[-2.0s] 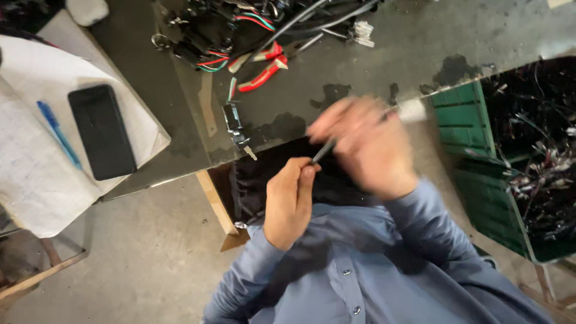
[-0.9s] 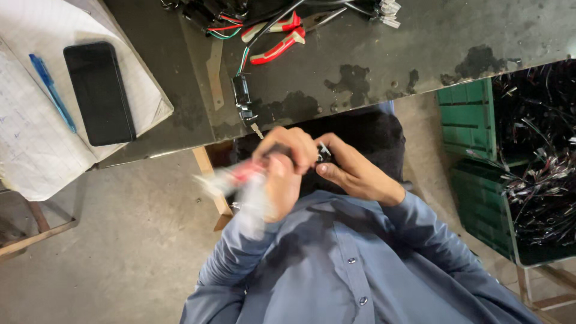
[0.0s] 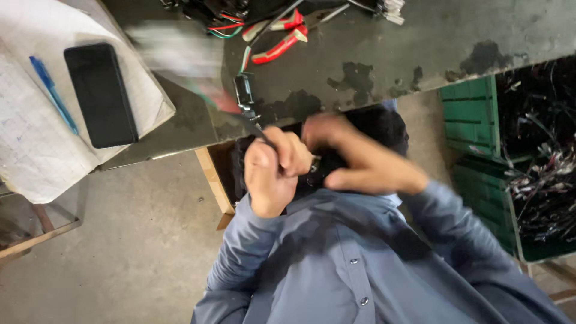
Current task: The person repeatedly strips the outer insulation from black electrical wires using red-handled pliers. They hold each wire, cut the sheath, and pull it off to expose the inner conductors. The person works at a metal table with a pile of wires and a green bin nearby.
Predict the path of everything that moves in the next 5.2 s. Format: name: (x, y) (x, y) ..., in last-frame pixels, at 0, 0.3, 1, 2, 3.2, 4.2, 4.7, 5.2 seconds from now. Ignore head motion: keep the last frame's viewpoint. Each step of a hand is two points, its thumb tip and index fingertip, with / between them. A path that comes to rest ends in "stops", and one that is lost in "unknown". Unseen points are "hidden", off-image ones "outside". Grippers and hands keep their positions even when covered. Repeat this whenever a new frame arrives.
red-handled pliers: (290, 31) (290, 31) (290, 31) (290, 31) (318, 154) (309, 168) (307, 168) (314, 165)
black cable with switch and white connectors: (263, 137) (227, 110) (240, 100) (261, 104) (266, 96) (277, 98) (275, 99) (247, 144)
left hand: (279, 151)/(296, 161) (295, 138)/(281, 116) (305, 159)/(292, 135) (318, 164)/(312, 142) (324, 162)/(317, 148) (315, 173)/(303, 169) (318, 177)/(307, 171) (319, 168)/(314, 150)
right hand: (332, 180)/(314, 148) (318, 162)/(319, 145) (315, 171)/(311, 149) (337, 160)/(328, 163) (332, 171)/(324, 141) (328, 155)/(325, 131) (325, 155)/(330, 132) (344, 185)/(331, 165)

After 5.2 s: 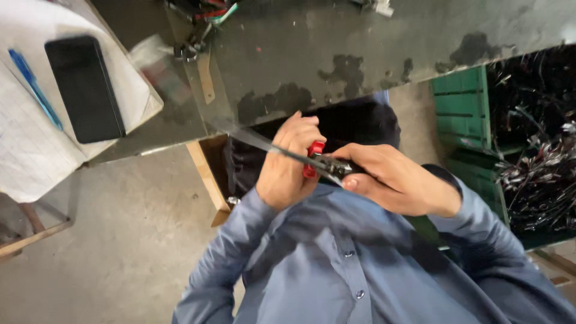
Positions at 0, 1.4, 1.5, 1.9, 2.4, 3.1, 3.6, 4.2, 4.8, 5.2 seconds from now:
red-handled pliers: (315, 159) (319, 162) (321, 164) (308, 160) (296, 60) (292, 32) stops
black cable with switch and white connectors: (248, 138) (224, 146) (234, 141) (281, 106) hidden hidden hidden hidden hidden hidden
black cable with key switch and white connectors: outside outside outside outside outside (373, 115) (266, 107) (317, 133) (257, 102) (258, 89)
left hand: (319, 163)/(316, 145) (329, 157)/(324, 140) (333, 156)/(327, 139) (320, 162)/(311, 146) (304, 60)/(278, 21) (326, 157)/(326, 146) (268, 139)/(290, 143) (311, 153)/(322, 162) (261, 125)/(282, 120) (311, 143)/(303, 127)
right hand: (345, 180)/(333, 160) (353, 188)/(335, 169) (350, 190)/(332, 173) (333, 153)/(333, 135) (551, 24)/outside (401, 83)/(369, 95) (305, 167)/(302, 147) (346, 161)/(322, 100) (311, 170)/(304, 144) (318, 158)/(315, 140)

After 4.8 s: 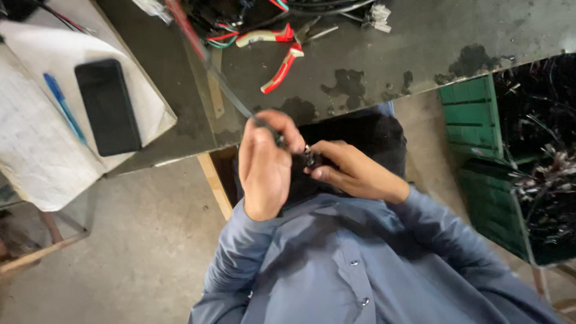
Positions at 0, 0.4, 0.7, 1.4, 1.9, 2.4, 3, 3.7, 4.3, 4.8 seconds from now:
red-handled pliers: (288, 45) (288, 45) (288, 45) (288, 45) (288, 45) (307, 170) (313, 151) (315, 160) (317, 155) (299, 108)
black cable with key switch and white connectors: (248, 112) (250, 100) (248, 102) (255, 126) (296, 102) (320, 91) (287, 88) (277, 95) (260, 154) hidden
left hand: (254, 134)/(275, 127) (306, 149)/(297, 133) (304, 150)/(292, 129) (312, 150)/(314, 138) (338, 154)/(325, 120) (322, 186)/(316, 178) (320, 164)/(314, 150) (324, 163)/(314, 153) (325, 154)/(319, 137) (304, 126)/(289, 106)
right hand: (308, 175)/(301, 150) (315, 163)/(312, 145) (315, 162)/(307, 149) (317, 158)/(319, 146) (355, 158)/(333, 149) (353, 152)/(347, 135) (334, 145)/(333, 121) (337, 143)/(341, 118) (343, 177)/(344, 155) (471, 57)/(534, 27)

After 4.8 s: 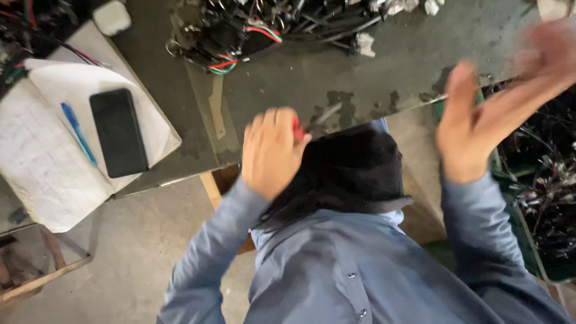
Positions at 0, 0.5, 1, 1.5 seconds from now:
red-handled pliers: (300, 129) (299, 87) stops
black cable with large white connector: hidden outside (275, 143) (264, 203)
black cable with red wire and small connector: hidden hidden (349, 120) (319, 132)
left hand: (305, 145)/(290, 127) (267, 20)/(270, 10) (270, 170)/(279, 162) (259, 237)/(278, 221)
right hand: (446, 80)/(494, 55) (349, 137)/(359, 117) (319, 155)/(319, 115) (318, 139)/(321, 127)

